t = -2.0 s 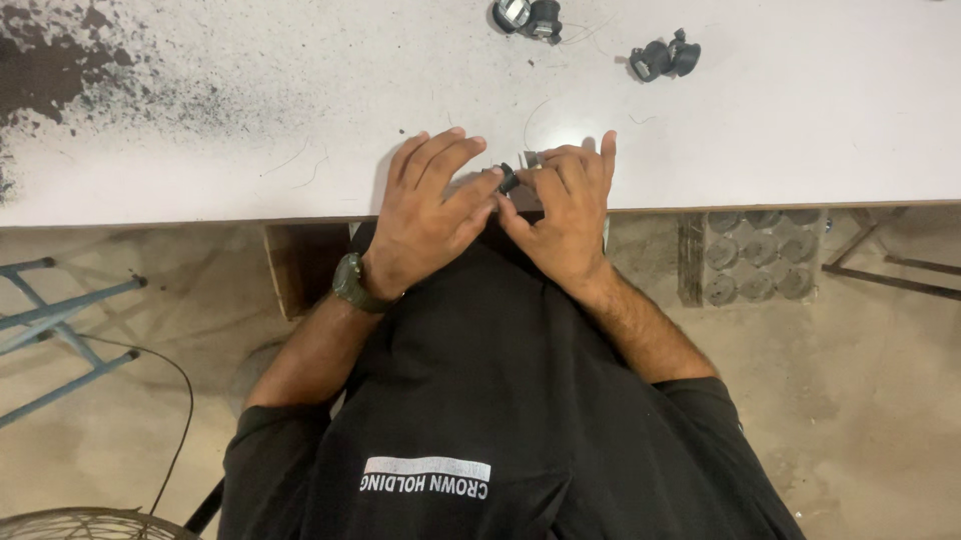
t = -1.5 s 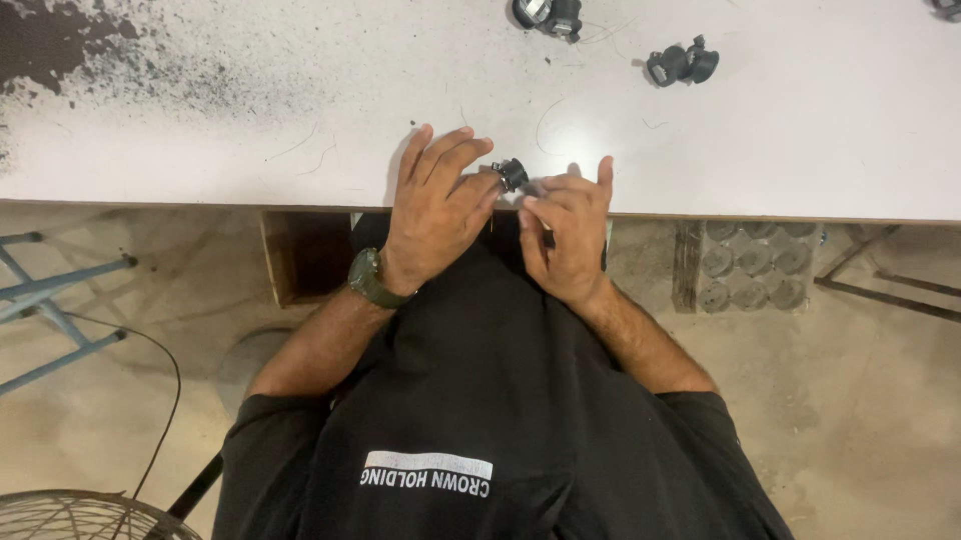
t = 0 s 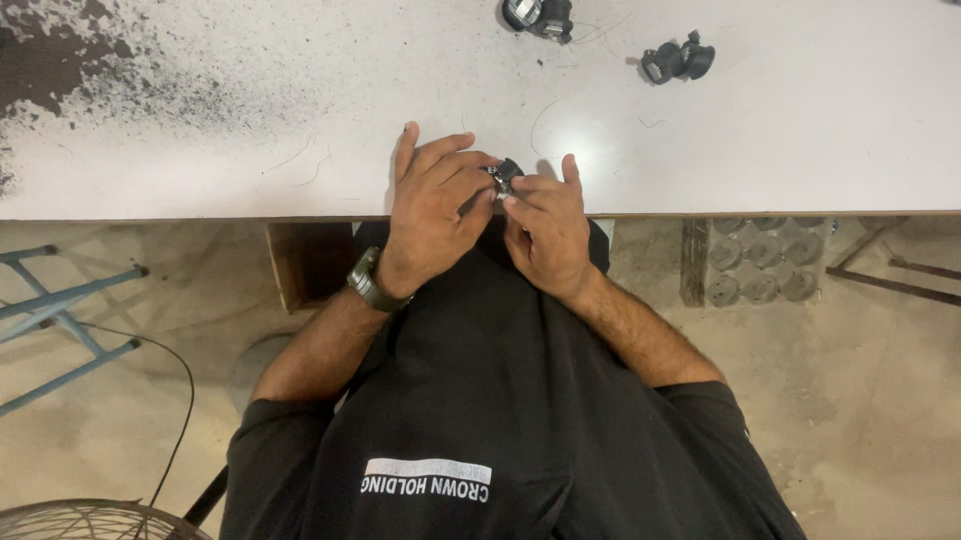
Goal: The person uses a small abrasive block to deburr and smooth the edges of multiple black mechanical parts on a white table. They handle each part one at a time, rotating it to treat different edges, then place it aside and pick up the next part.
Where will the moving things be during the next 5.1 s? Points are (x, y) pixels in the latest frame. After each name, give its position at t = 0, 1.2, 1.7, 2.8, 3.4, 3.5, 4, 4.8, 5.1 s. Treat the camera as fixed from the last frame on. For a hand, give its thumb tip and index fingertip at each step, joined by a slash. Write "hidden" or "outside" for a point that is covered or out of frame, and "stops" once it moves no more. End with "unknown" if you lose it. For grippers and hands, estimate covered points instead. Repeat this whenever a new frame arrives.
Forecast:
black round mechanical part: (506, 174) (498, 178) (497, 185) (494, 188) (499, 187) (499, 185) (515, 193) (714, 98) (714, 98)
black round mechanical part: (556, 19) (556, 19) (556, 19) (556, 19) (556, 19) (556, 19) (556, 19) (550, 15) (542, 102)
small deburring tool with pale handle: hidden (524, 155) (519, 160) (516, 159) (523, 158) (525, 156) (526, 232) (634, 158) (602, 152)
left hand: (488, 190)/(489, 191) (485, 179)/(476, 169) (470, 189)/(467, 171) (462, 181)/(462, 174) (472, 184)/(470, 182) (472, 185)/(471, 185) (494, 197)/(488, 194) (531, 57)/(563, 10) (521, 115)/(536, 91)
right hand: (516, 206)/(510, 206) (492, 199)/(507, 168) (488, 203)/(504, 174) (489, 210)/(504, 177) (496, 207)/(508, 177) (501, 207)/(512, 177) (514, 223)/(522, 215) (619, 172)/(626, 155) (593, 186)/(583, 166)

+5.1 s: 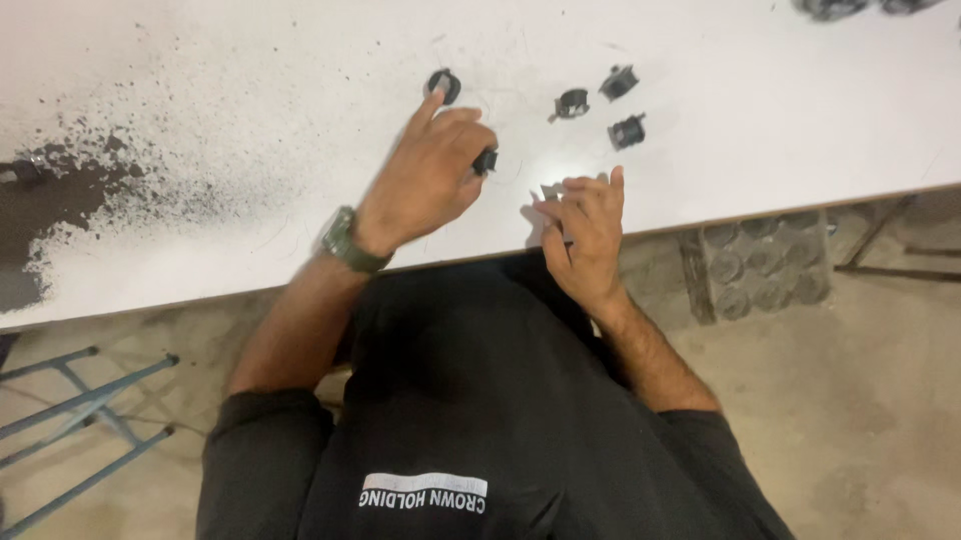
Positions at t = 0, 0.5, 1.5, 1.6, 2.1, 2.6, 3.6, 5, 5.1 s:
black round mechanical part: (483, 159) (459, 234) (467, 232) (467, 232) (467, 231) (465, 230) (466, 230) (456, 233) (457, 237)
small deburring tool with pale handle: (551, 192) (486, 204) (497, 265) (495, 265) (492, 270) (491, 269) hidden (480, 210) (482, 211)
left hand: (475, 172)/(484, 150) (446, 252)/(433, 191) (455, 250)/(454, 243) (454, 251)/(454, 243) (458, 248)/(457, 247) (450, 248)/(448, 252) (455, 244)/(456, 243) (439, 250)/(439, 242) (443, 246)/(441, 238)
right hand: (550, 222)/(536, 207) (469, 251)/(475, 222) (485, 260)/(488, 249) (484, 260)/(485, 250) (480, 262)/(478, 256) (479, 262)/(479, 254) (485, 261)/(483, 263) (464, 254)/(470, 224) (464, 257)/(469, 227)

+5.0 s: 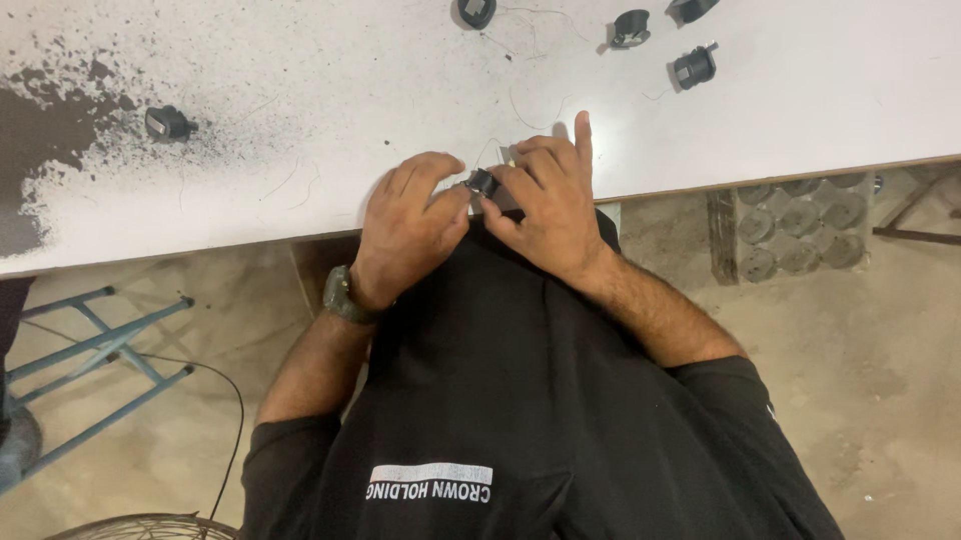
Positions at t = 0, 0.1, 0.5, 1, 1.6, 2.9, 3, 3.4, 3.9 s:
black round mechanical part: (482, 183) (483, 187) (486, 184) (494, 187) (676, 36) stops
black round mechanical part: (476, 10) (476, 10) (476, 10) (476, 10) (476, 10) (489, 177) (488, 175) (492, 179) (484, 178)
small deburring tool with pale handle: (508, 156) (510, 158) (516, 159) (520, 223) (618, 132) (518, 151) (519, 149) (516, 154) (511, 215)
left hand: (462, 200)/(463, 192) (467, 196)/(465, 187) (467, 194)/(455, 193) (477, 200)/(467, 198) (505, 41)/(462, 7) (459, 250)/(437, 239) (462, 240)/(444, 220) (474, 191)/(476, 178) (471, 197)/(468, 189)
right hand: (488, 205)/(497, 172) (487, 209)/(495, 176) (503, 206)/(503, 181) (507, 213)/(510, 207) (603, 143)/(611, 129) (491, 194)/(511, 170) (490, 194)/(513, 169) (492, 199)/(510, 173) (506, 212)/(504, 201)

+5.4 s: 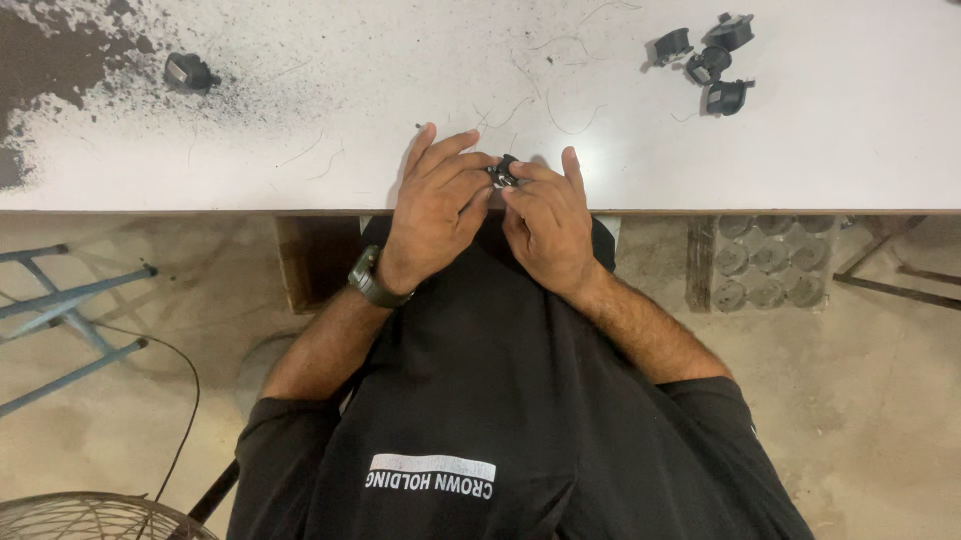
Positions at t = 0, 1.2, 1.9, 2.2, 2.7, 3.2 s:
black round mechanical part: (505, 171) (500, 182) (512, 178) (533, 164) (700, 90) (700, 90)
black round mechanical part: (189, 72) (189, 72) (189, 72) (189, 72) (244, 79) (509, 169)
small deburring tool with pale handle: hidden (529, 157) (533, 227) (553, 214) (550, 182) (547, 147)
left hand: (486, 188)/(492, 179) (476, 186)/(473, 178) (494, 196)/(489, 191) (509, 190)/(506, 181) (279, 80)/(268, 69) (466, 169)/(499, 115)
right hand: (513, 199)/(507, 197) (502, 202)/(513, 172) (520, 209)/(521, 205) (548, 198)/(548, 188) (646, 148)/(645, 139) (512, 195)/(526, 167)

